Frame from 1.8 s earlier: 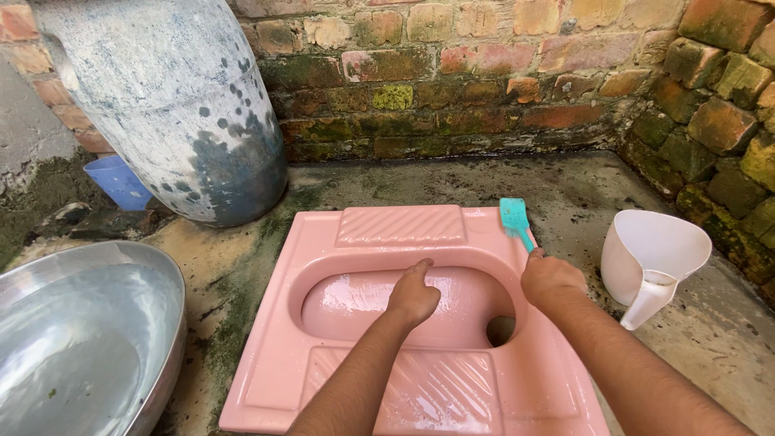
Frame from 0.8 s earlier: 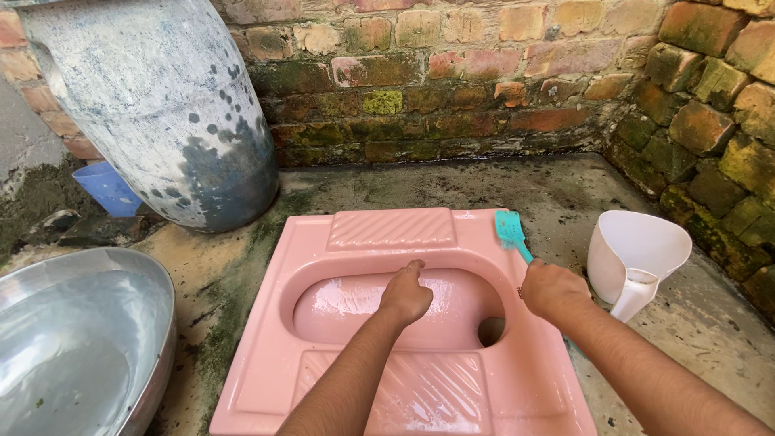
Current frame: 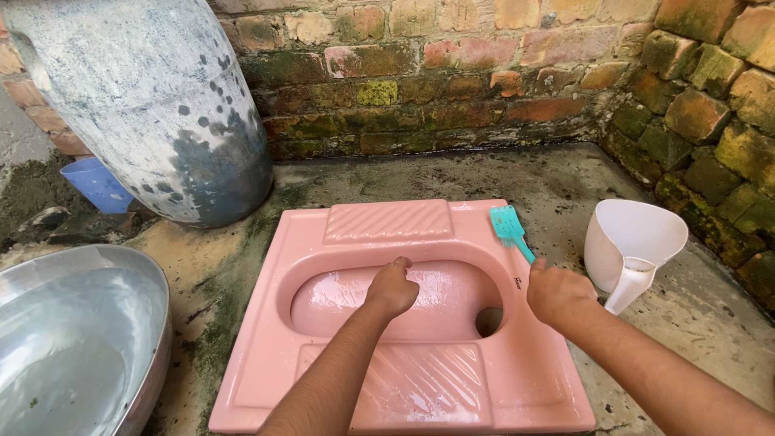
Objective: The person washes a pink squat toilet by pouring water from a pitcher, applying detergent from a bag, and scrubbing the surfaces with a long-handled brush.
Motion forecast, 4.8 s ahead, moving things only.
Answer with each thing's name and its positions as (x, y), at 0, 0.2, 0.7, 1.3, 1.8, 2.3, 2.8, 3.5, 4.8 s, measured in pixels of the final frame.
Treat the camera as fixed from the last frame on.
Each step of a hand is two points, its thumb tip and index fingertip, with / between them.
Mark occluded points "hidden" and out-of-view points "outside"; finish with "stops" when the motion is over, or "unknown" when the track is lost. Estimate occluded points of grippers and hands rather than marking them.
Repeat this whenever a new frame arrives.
teal long-handled scrub brush: (528, 253) (516, 242) (472, 226) (496, 223) (501, 234) (482, 231) (484, 243) (509, 255) (328, 266)
left hand: (405, 289)/(407, 263) (412, 292)/(409, 266) (406, 302)/(400, 281) (403, 300)/(398, 279) (406, 299)/(399, 279) (417, 302)/(412, 282) (396, 296)/(390, 276) (397, 297)/(393, 275) (323, 301)/(320, 266)
right hand: (545, 288)/(544, 257) (527, 267)/(529, 240) (493, 242)/(492, 232) (493, 237)/(497, 227) (512, 243)/(502, 232) (499, 247)/(496, 234) (502, 253)/(498, 236) (517, 266)/(518, 265) (390, 276)/(389, 279)

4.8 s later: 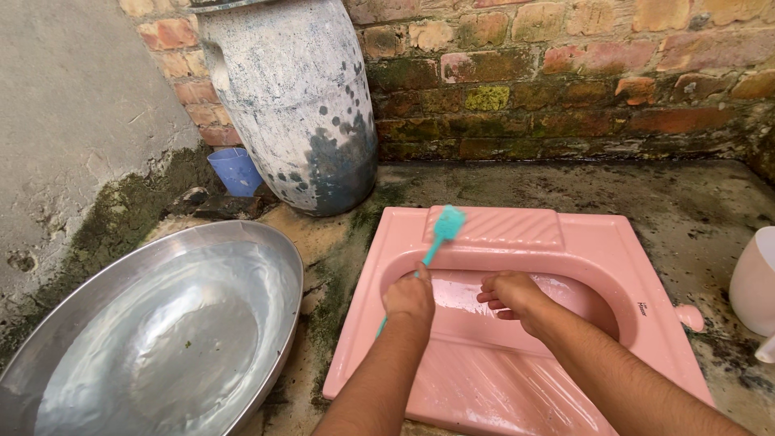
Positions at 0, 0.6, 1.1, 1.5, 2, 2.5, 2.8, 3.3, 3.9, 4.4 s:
teal long-handled scrub brush: (424, 264) (420, 259) (426, 251) (421, 250) (438, 258) (449, 254) (412, 254) (441, 253) (429, 246) (417, 256)
left hand: (417, 297)/(415, 263) (412, 287)/(412, 260) (423, 277)/(419, 257) (415, 277)/(414, 251) (426, 282)/(430, 256) (432, 281)/(438, 253) (410, 283)/(404, 255) (432, 285)/(434, 253) (422, 273)/(420, 246) (409, 282)/(410, 254)
right hand: (486, 282)/(482, 285) (496, 285)/(492, 282) (507, 285)/(510, 259) (508, 286)/(509, 264) (509, 283)/(509, 264) (511, 287)/(510, 264) (509, 291)/(506, 263) (508, 290)/(505, 268) (509, 289)/(506, 268) (502, 290)/(499, 267)

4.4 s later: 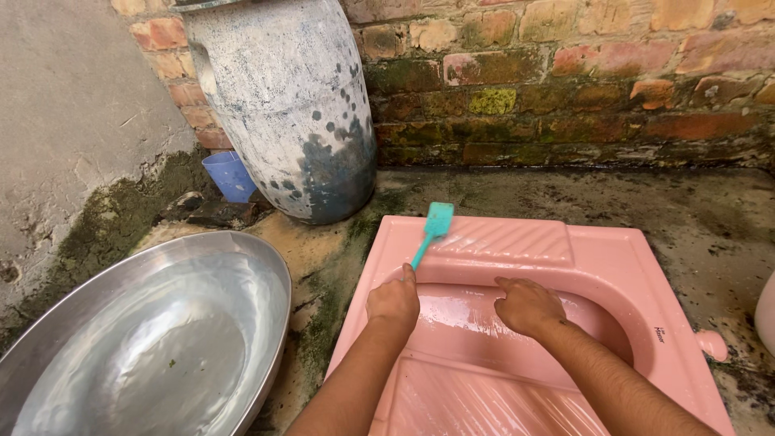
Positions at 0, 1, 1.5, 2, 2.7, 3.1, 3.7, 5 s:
teal long-handled scrub brush: (414, 265) (393, 276) (395, 262) (451, 295) (438, 272) (432, 262) (447, 254) (451, 259)
left hand: (405, 294)/(406, 263) (383, 308)/(382, 277) (391, 295)/(383, 262) (448, 298)/(452, 307) (408, 284)/(394, 264) (404, 285)/(395, 271) (399, 289)/(394, 274) (412, 281)/(403, 268)
right hand: (504, 303)/(501, 276) (501, 308)/(498, 284) (500, 310)/(496, 284) (459, 296)/(456, 311) (452, 291)/(444, 278) (447, 274)/(442, 262) (452, 268)/(447, 249) (479, 272)/(460, 253)

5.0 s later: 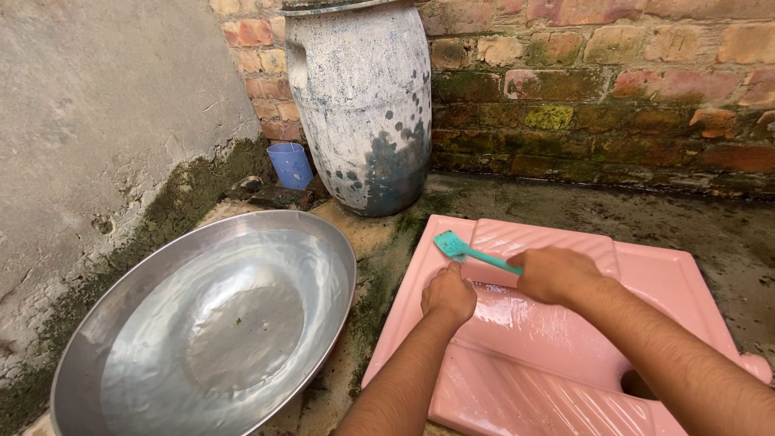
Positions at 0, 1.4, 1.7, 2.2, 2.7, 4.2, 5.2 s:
teal long-handled scrub brush: (506, 265) (542, 290) (574, 304) (547, 288) (547, 286) (542, 262) (596, 258)
left hand: (465, 282)/(456, 271) (475, 296)/(466, 287) (474, 300)/(467, 285) (472, 307)/(470, 296) (472, 310)/(468, 297) (474, 318)/(474, 306) (492, 320)/(490, 305)
right hand: (534, 279)/(514, 261) (588, 317)/(596, 308) (641, 323)/(637, 311) (583, 292)/(579, 292) (574, 292)/(579, 292) (581, 263)/(585, 266) (635, 263)/(639, 264)

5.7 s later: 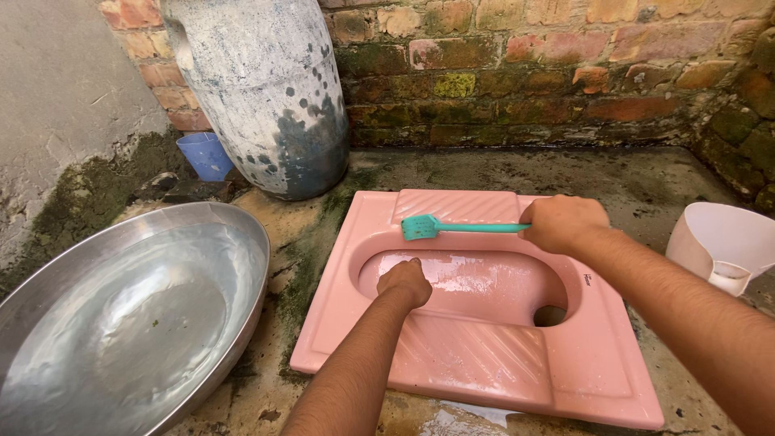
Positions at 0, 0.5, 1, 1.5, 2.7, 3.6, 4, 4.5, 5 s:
teal long-handled scrub brush: (496, 228) (465, 237) (524, 246) (506, 243) (597, 255) (487, 245) (581, 255) (617, 276) (562, 272)
left hand: (418, 284)/(417, 271) (416, 286)/(417, 275) (423, 282)/(417, 272) (418, 285)/(415, 271) (453, 279)/(443, 243) (426, 285)/(414, 251) (453, 284)/(439, 248) (489, 291)/(476, 255) (447, 293)/(434, 263)
right hand: (523, 237)/(523, 231) (499, 252)/(499, 248) (580, 264)/(579, 255) (552, 262)/(552, 259) (669, 284)/(680, 279) (529, 268)/(533, 263) (642, 284)/(651, 277) (655, 283)/(658, 281) (602, 283)/(578, 258)

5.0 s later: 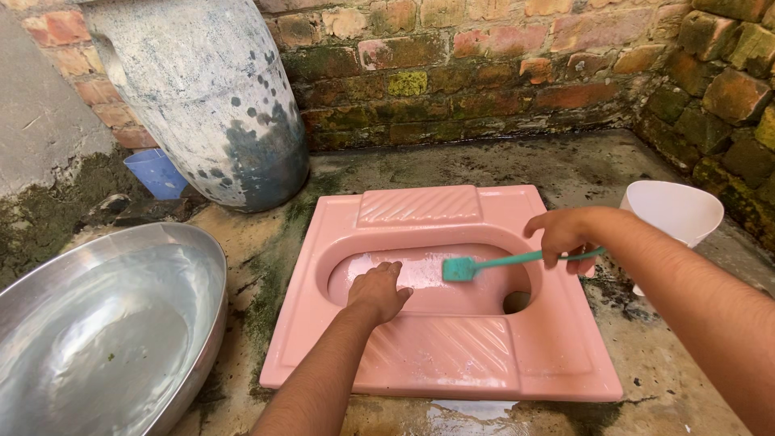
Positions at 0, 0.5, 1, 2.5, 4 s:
teal long-handled scrub brush: (517, 259) (498, 260) (415, 273) (409, 264) (425, 274)
left hand: (410, 291)/(396, 262) (417, 291)/(404, 262) (400, 297)/(388, 271) (344, 279)/(352, 261) (357, 270)/(357, 263)
right hand: (553, 267)/(531, 244) (553, 250)/(538, 231) (470, 285)/(452, 262) (465, 271)/(443, 252) (468, 295)/(446, 268)

